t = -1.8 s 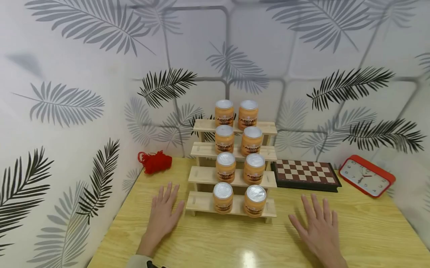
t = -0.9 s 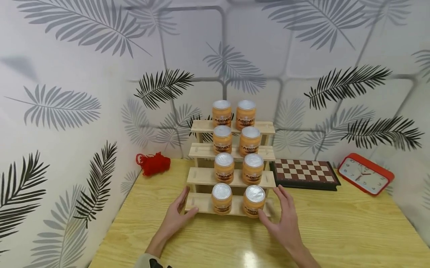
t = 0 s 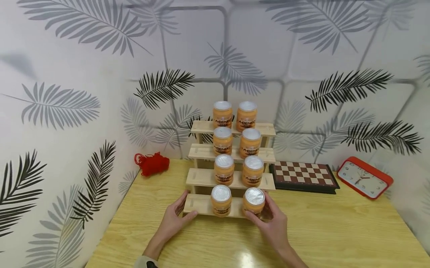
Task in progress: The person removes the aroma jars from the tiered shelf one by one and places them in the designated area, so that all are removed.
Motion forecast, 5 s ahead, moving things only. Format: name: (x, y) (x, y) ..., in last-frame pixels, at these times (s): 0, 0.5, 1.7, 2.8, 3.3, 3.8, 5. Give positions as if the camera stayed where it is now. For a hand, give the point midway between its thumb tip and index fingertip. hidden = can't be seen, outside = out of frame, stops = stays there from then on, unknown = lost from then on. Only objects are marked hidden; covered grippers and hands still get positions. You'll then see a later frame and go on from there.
orange jar with silver lid: (254, 202) (253, 202) (254, 201) (263, 200) (277, 203) (294, 197) (293, 191)
right hand: (252, 195) (250, 196) (249, 196) (258, 195) (272, 196) (287, 192) (286, 186)

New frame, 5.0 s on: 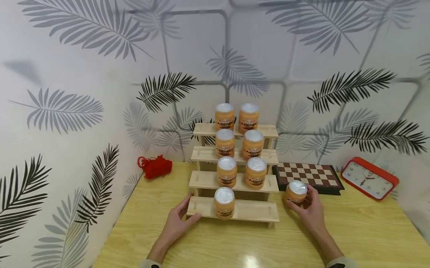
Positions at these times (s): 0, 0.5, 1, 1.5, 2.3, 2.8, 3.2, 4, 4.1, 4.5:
right hand: (290, 188) (290, 187) (298, 190) (296, 195) (249, 206) (238, 203) (228, 198) (223, 195) stops

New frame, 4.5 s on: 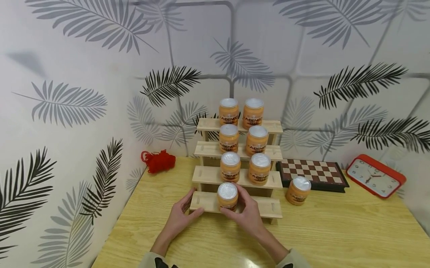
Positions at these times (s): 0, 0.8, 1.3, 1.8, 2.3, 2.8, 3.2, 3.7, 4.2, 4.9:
orange jar with silver lid: (228, 196) (235, 196) (244, 197) (258, 200) (274, 200) (290, 199) (306, 198) (320, 197) (327, 196) (324, 193)
right hand: (225, 190) (231, 190) (240, 191) (253, 193) (270, 192) (284, 192) (298, 191) (311, 191) (318, 189) (315, 187)

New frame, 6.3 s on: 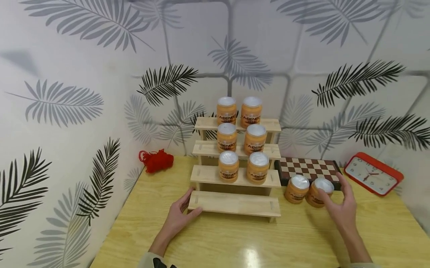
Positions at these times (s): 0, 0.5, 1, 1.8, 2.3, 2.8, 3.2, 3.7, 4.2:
right hand: (321, 177) (309, 173) (292, 173) (268, 166) (257, 164) stops

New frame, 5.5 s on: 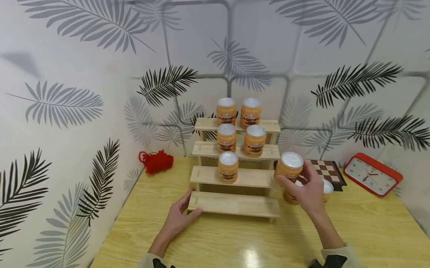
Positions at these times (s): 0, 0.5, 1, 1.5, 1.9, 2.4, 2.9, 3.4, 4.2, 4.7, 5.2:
orange jar with silver lid: (290, 167) (321, 168) (343, 171) (358, 182) (353, 193) (347, 196) (345, 195) stops
right hand: (283, 164) (311, 165) (332, 166) (346, 176) (342, 185) (336, 187) (333, 188) (348, 177) (308, 168) (283, 170) (264, 171)

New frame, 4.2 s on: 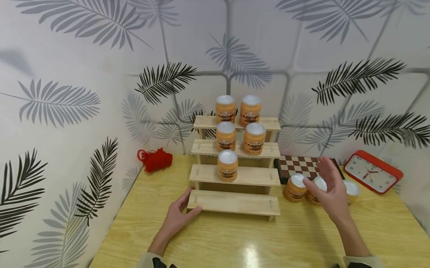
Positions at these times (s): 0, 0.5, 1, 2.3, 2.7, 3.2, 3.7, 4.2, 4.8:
orange jar with silver lid: (228, 165) (228, 165) (228, 165) (228, 164) (228, 163) (227, 163) (229, 163) (234, 163) (243, 162)
right hand: (308, 166) (283, 168) (264, 169) (231, 163) (226, 161) (226, 161) (227, 160) (232, 161) (239, 159)

